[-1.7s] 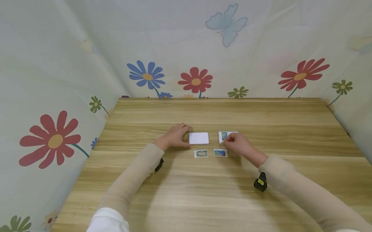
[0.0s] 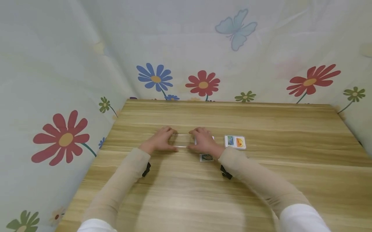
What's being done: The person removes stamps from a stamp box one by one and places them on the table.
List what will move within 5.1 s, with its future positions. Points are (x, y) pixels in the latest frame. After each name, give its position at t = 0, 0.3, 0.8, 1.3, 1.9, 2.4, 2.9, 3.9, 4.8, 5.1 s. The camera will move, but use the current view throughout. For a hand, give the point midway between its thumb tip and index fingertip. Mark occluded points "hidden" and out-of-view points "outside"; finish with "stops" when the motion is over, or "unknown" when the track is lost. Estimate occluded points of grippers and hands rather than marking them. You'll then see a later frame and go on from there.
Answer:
clear plastic box lid: (183, 140) (181, 140) (181, 140) (181, 142) (188, 139) (196, 141) (204, 140) stops
left hand: (175, 141) (174, 140) (175, 140) (175, 141) (180, 139) (188, 138) (196, 139) stops
right hand: (185, 139) (182, 139) (183, 141) (184, 141) (190, 138) (198, 138) (206, 139) (208, 140) (208, 140) (210, 138)

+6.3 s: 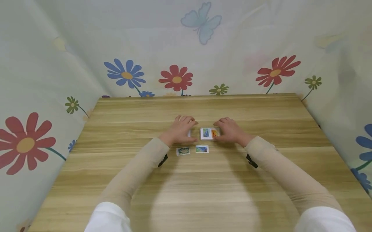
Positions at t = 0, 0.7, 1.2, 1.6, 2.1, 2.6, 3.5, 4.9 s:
clear plastic box lid: (210, 133) (210, 134) (210, 133) (209, 134) (209, 134) (210, 134) (210, 133) (226, 132)
left hand: (194, 131) (200, 133) (200, 134) (200, 134) (200, 134) (200, 134) (200, 134) (216, 132)
right hand: (209, 131) (210, 133) (209, 134) (209, 134) (209, 134) (209, 135) (209, 134) (226, 131)

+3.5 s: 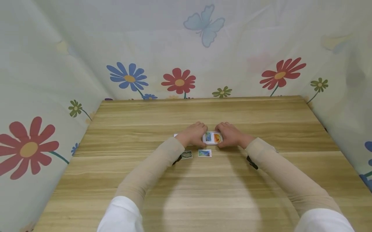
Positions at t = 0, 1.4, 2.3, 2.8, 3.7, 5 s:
clear plastic box lid: (213, 137) (229, 136) (236, 139) (234, 139) hidden hidden
left hand: (203, 137) (220, 135) (226, 139) (225, 137) (204, 136) (201, 139)
right hand: (212, 137) (230, 135) (236, 138) (235, 137) (217, 134) (213, 137)

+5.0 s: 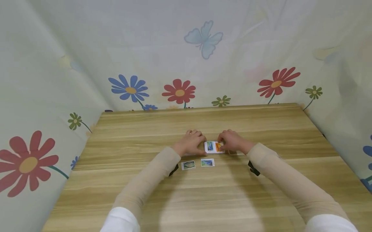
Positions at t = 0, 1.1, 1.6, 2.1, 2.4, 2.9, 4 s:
orange and yellow stamp: (219, 147) (219, 147) (220, 146) (221, 146) (223, 146) (223, 146) (197, 171)
right hand: (214, 145) (215, 145) (216, 141) (221, 141) (222, 142) (223, 145) (198, 169)

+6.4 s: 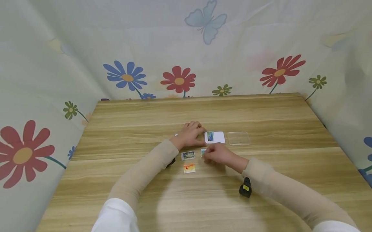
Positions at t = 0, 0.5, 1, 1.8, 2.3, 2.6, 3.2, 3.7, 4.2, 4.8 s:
right hand: (200, 156) (204, 147) (204, 141) (206, 136) (205, 136) (205, 136) (206, 136) (206, 135) (206, 136) (208, 133)

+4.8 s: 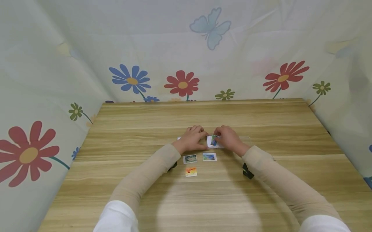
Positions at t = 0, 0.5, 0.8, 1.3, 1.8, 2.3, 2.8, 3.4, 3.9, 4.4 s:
blue-green landscape stamp: (214, 140) (215, 141) (216, 141) (217, 143) (216, 148) (214, 162) (212, 168) stops
right hand: (211, 137) (213, 135) (215, 135) (218, 138) (217, 146) (216, 160) (214, 165) (213, 166) (215, 166) (217, 164)

